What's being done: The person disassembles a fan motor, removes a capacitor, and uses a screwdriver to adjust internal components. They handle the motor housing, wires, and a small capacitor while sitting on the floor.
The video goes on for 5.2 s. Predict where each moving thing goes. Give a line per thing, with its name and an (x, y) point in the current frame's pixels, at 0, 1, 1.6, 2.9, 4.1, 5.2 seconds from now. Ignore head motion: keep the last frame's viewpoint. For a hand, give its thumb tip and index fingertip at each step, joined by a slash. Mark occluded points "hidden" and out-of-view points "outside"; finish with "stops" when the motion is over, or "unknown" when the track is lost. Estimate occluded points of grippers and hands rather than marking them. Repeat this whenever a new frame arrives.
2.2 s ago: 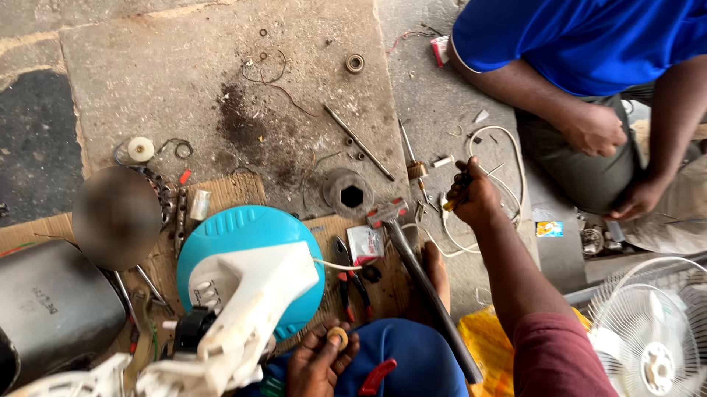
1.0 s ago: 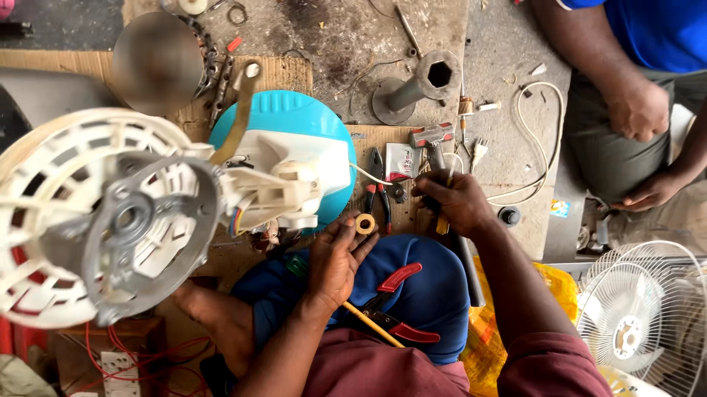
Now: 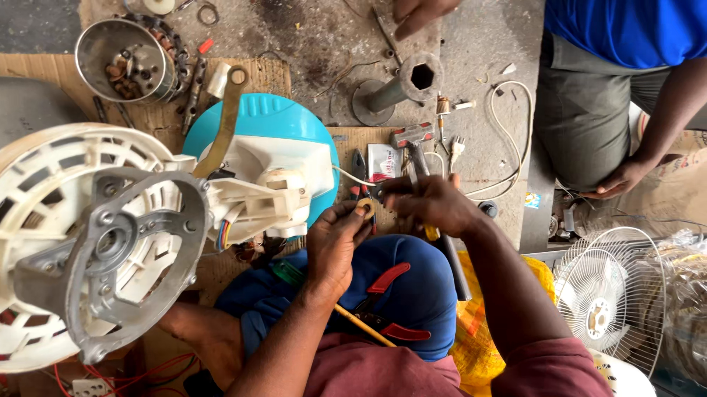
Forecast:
white and turquoise table fan body: (226, 196) (233, 186) (232, 231) (295, 146) (312, 148) (307, 152)
small yellow-handled screwdriver: (431, 226) (311, 253) (292, 281) (313, 223) hidden hidden
small white and red plastic packet: (383, 162) (383, 162) (383, 162) (383, 162) (383, 162) (316, 313)
left hand: (360, 213)/(362, 209) outside outside (168, 365)/(185, 322) (194, 316)/(168, 296) (318, 384)/(311, 347)
right hand: (395, 205)/(388, 197) (307, 173)/(260, 208) (258, 220)/(249, 238) (291, 197)/(270, 171) (426, 134)/(431, 126) (350, 366)/(344, 336)

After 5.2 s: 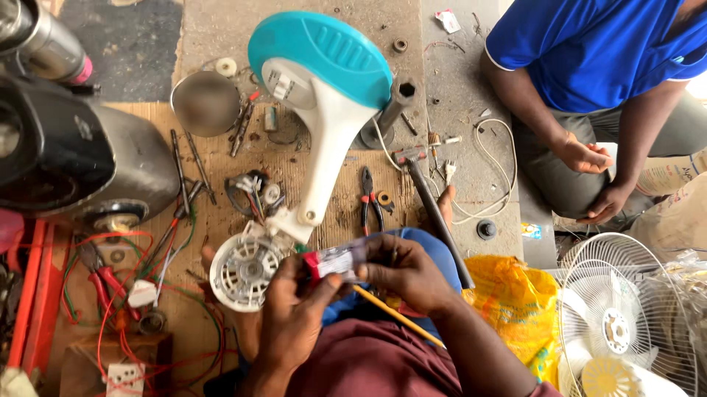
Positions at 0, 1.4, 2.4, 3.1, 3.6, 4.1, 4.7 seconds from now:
small white and red plastic packet: (335, 262) (323, 209) (290, 206) (308, 218) (321, 227) (310, 231) (296, 236)
left hand: (336, 273)/(331, 255) (324, 220)/(325, 206) (296, 209)/(297, 209) (319, 235)/(302, 244) (326, 235)/(315, 252) (292, 216)/(293, 230) (295, 248)/(297, 244)
right hand: (361, 270)/(355, 255) (361, 239)/(363, 230) (328, 232)/(323, 209) (329, 256)/(338, 258) (331, 250)/(331, 247) (293, 212)/(293, 207) (306, 249)/(300, 244)

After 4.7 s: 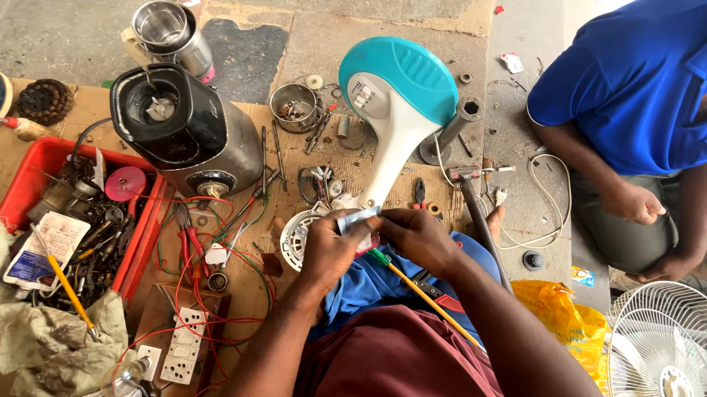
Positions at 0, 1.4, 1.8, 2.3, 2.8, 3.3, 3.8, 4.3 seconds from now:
small yellow-handled screwdriver: hidden (391, 264) (398, 232) (407, 234) hidden hidden hidden hidden
small white and red plastic packet: (360, 226) (350, 218) (364, 225) (370, 241) (376, 241) (339, 232) (344, 222) (348, 217)
left hand: (371, 221)/(370, 220) (336, 211)/(343, 215) (351, 215)/(355, 212) (367, 218)/(371, 218) (381, 213)/(380, 214) (347, 231)/(350, 209) (363, 216)/(354, 216) (348, 199)/(351, 203)
right hand: (379, 224)/(371, 223) (377, 227)/(373, 234) (392, 239)/(392, 229) (394, 243)/(394, 238) (390, 251)/(395, 245) (382, 252)/(383, 243) (374, 256)/(392, 256) (380, 247)/(392, 249)

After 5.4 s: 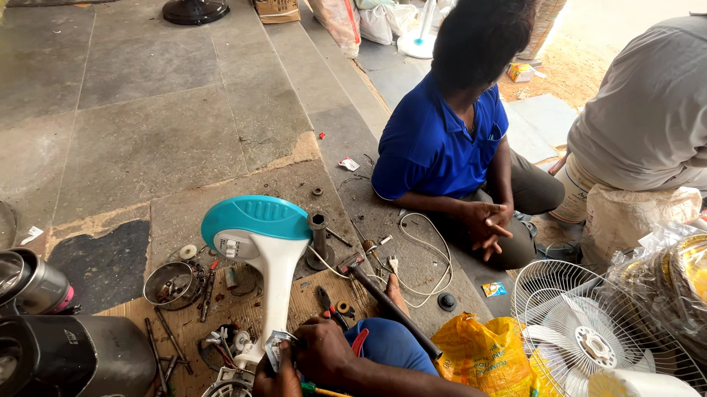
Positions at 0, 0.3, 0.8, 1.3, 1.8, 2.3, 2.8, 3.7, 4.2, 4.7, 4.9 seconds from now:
small yellow-handled screwdriver: hidden hidden hidden hidden (333, 388) outside outside outside (335, 396) (345, 385) (360, 351)
small white and red plastic packet: (277, 348) (278, 359) (282, 361) (289, 360) (303, 371) (312, 374) (323, 379) (295, 343) (315, 292) stops
small metal bushing: hidden hidden hidden hidden hidden hidden hidden hidden (303, 384) outside outside
small metal bushing: hidden hidden hidden hidden hidden hidden hidden hidden (322, 379) (331, 367) (349, 330)
left hand: (283, 340)/(287, 340) (287, 361)/(287, 351) (298, 367)/(294, 356) (293, 366)/(291, 359) (290, 375)/(280, 362) (304, 382)/(295, 366) (288, 385)/(284, 373) (277, 363)/(258, 347) (300, 395)/(295, 373) outside outside
right hand: (292, 344)/(294, 346) (292, 355)/(291, 352) (295, 352)/(300, 351) (305, 345)/(300, 345) (318, 357)/(294, 350) (320, 339)/(290, 362) (334, 334)/(294, 364) (326, 345)/(306, 363) (329, 371)/(294, 354) (336, 367)/(315, 358) (355, 333)/(343, 322)

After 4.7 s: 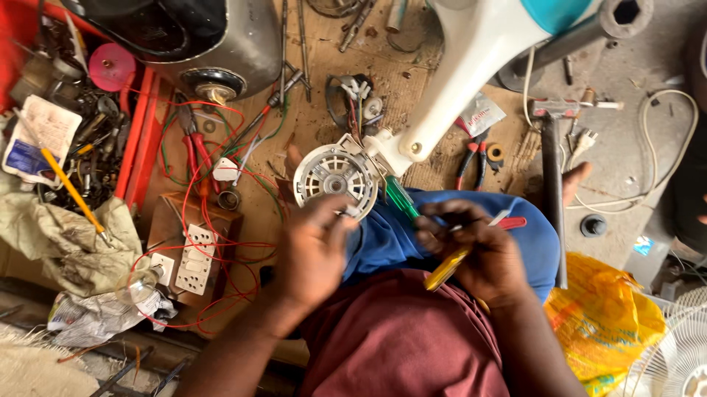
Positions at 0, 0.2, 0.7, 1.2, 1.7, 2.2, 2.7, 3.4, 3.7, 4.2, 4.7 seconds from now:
white and turquoise table fan body: (464, 66) (464, 66) (464, 66) (464, 66) (464, 66) (464, 66) (464, 66) (442, 58) (443, 63) (451, 55) (452, 50)
small yellow-handled screwdriver: (458, 258) (488, 236) (503, 229) (547, 191) hidden hidden hidden hidden hidden hidden hidden
tan felt washer: (495, 152) (495, 152) (495, 152) (495, 152) (495, 152) (495, 152) (492, 148) (318, 177) (323, 181) (327, 180) (334, 179)
small metal bushing: (351, 211) (317, 192) (334, 187) (335, 189) (337, 178) stops
small metal bushing: (456, 229) (495, 207) (510, 204) (542, 153) hidden hidden hidden hidden hidden hidden hidden
left hand: (350, 215)/(349, 200) (315, 198)/(311, 180) (337, 199)/(334, 179) (334, 197)/(334, 180) (324, 190)/(309, 167) (294, 190)/(284, 171) (298, 207)/(293, 199) (352, 206)/(279, 182) (352, 206)/(286, 183) (354, 207)/(288, 183) (357, 208)/(292, 183)
right hand: (462, 235)/(447, 206) (498, 215)/(498, 194) (513, 210)/(516, 189) (558, 161)/(558, 149) (489, 146)/(494, 136) (489, 155)/(494, 141) (488, 161)/(495, 138) (334, 189)/(322, 164) (339, 191)/(324, 166) (343, 179)/(328, 171) (340, 175)/(337, 172)

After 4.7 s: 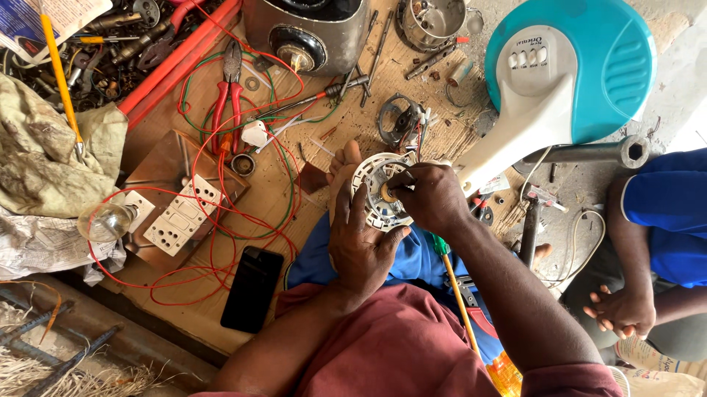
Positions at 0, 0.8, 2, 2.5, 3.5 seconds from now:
white and turquoise table fan body: (519, 127) (503, 140) (507, 137) (521, 131) (521, 135)
round metal bushing retainer plate: hidden (499, 216) (512, 214) (432, 198) (399, 197)
right hand: (394, 191)/(390, 186) (524, 183)/(525, 173) (504, 218)/(510, 205) (430, 205)/(423, 184) (413, 204)/(396, 181)

